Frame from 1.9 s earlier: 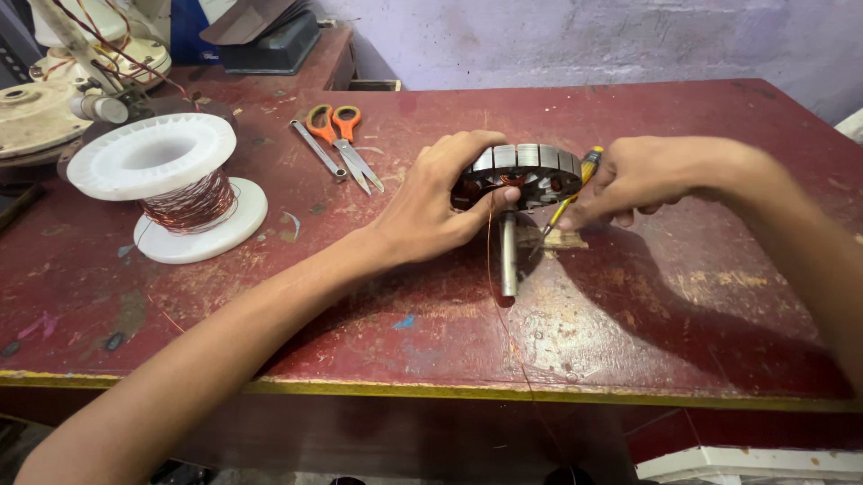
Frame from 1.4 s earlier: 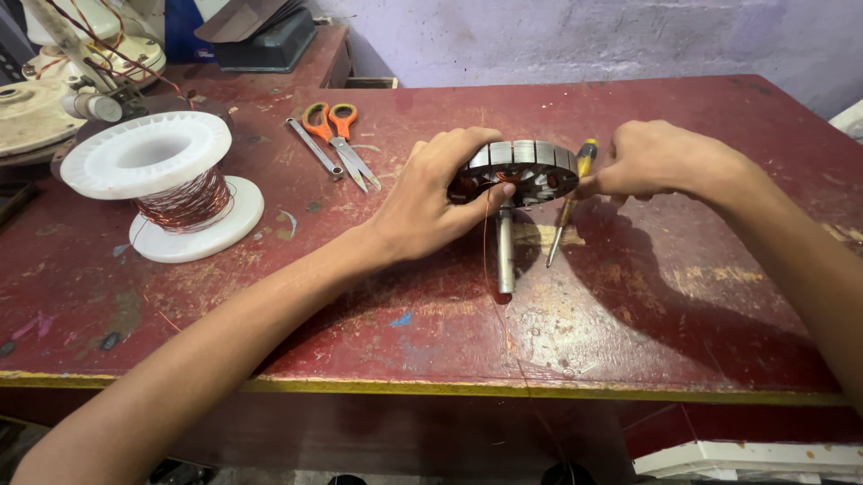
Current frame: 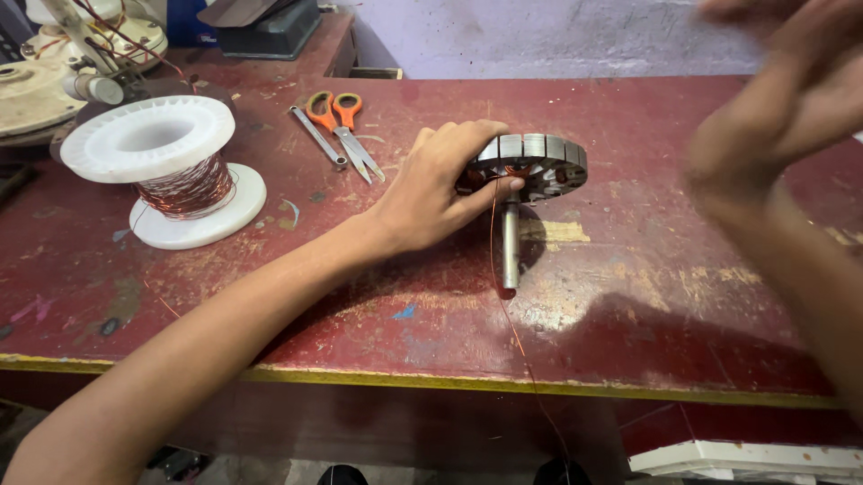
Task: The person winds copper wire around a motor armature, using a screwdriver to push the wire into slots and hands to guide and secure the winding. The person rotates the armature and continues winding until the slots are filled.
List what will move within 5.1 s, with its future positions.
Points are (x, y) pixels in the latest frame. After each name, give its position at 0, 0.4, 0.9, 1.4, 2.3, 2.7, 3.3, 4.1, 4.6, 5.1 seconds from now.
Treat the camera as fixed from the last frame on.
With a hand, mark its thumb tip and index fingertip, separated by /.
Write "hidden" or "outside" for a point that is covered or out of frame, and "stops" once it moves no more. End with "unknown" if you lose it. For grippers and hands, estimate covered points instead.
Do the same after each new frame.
yellow-handled screwdriver: hidden (731, 68) (662, 103) (661, 110) (600, 100) (602, 111) (627, 109) (684, 34) (630, 25) (594, 29)
right hand: (772, 18)/outside (602, 111)/(622, 95) (561, 139)/(581, 124) (552, 136)/(578, 125) (520, 140)/(528, 136) (522, 145)/(527, 152) (546, 136)/(543, 140) (610, 74)/(599, 76) (580, 69)/(579, 67) (562, 48)/(552, 69)

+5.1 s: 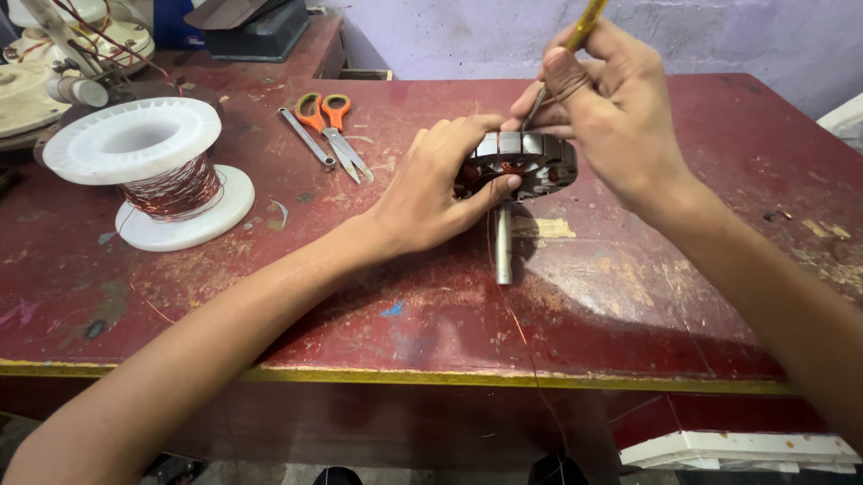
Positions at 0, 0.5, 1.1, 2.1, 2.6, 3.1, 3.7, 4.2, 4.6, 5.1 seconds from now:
yellow-handled screwdriver: (583, 30) (589, 31) (610, 32) (603, 39) (665, 43) (668, 40) (642, 35) (613, 37) (630, 39) (681, 61)
left hand: (516, 184)/(505, 120) (512, 183)/(502, 127) (516, 186)/(502, 137) (513, 185)/(498, 140) (520, 183)/(504, 132) (517, 181)/(499, 133) (518, 183)/(488, 144) stops
right hand: (551, 48)/(543, 69) (543, 62)/(544, 75) (545, 92)/(543, 102) (548, 92)/(536, 128) (565, 58)/(544, 129) (615, 51)/(559, 62) (582, 17)/(579, 94) (557, 17)/(578, 98) (583, 20)/(585, 105) (638, 43)/(597, 109)

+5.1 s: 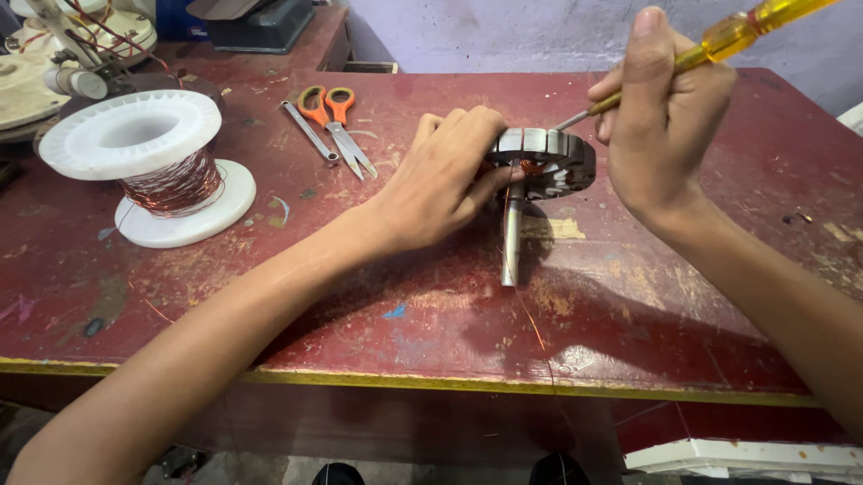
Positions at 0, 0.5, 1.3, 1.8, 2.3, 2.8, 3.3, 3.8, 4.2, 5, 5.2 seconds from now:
yellow-handled screwdriver: (701, 54) (810, 99) (705, 160) (702, 164) (672, 245) (684, 202) (689, 245) (634, 282) (662, 272) (695, 252) (694, 228)
right hand: (657, 34)/(611, 103) (786, 65)/(715, 112) (646, 121)/(611, 174) (639, 119)/(611, 174) (609, 176)/(615, 201) (611, 156)/(601, 173) (616, 182)/(598, 186) (572, 217)/(555, 208) (580, 191)/(562, 210) (599, 186)/(589, 210) (592, 173)/(586, 210)

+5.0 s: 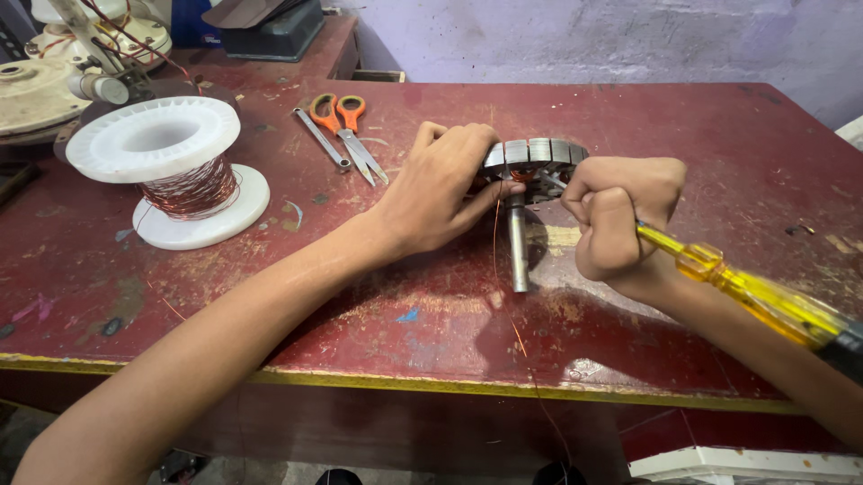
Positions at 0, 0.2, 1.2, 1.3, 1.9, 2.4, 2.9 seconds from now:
yellow-handled screwdriver: (694, 260) (693, 237) (734, 271) (749, 195) (602, 105) (589, 158) (526, 133)
left hand: (519, 191)/(491, 154) (517, 189)/(490, 155) (519, 188)/(491, 145) (520, 188)/(489, 149) (520, 187)/(485, 150) (515, 191)/(488, 150) (517, 192)/(491, 130)
right hand: (600, 195)/(590, 218) (593, 182)/(588, 218) (691, 149)/(648, 170) (695, 88)/(660, 116) (609, 135)/(605, 152) (600, 166)/(623, 165) (597, 125)/(593, 104)

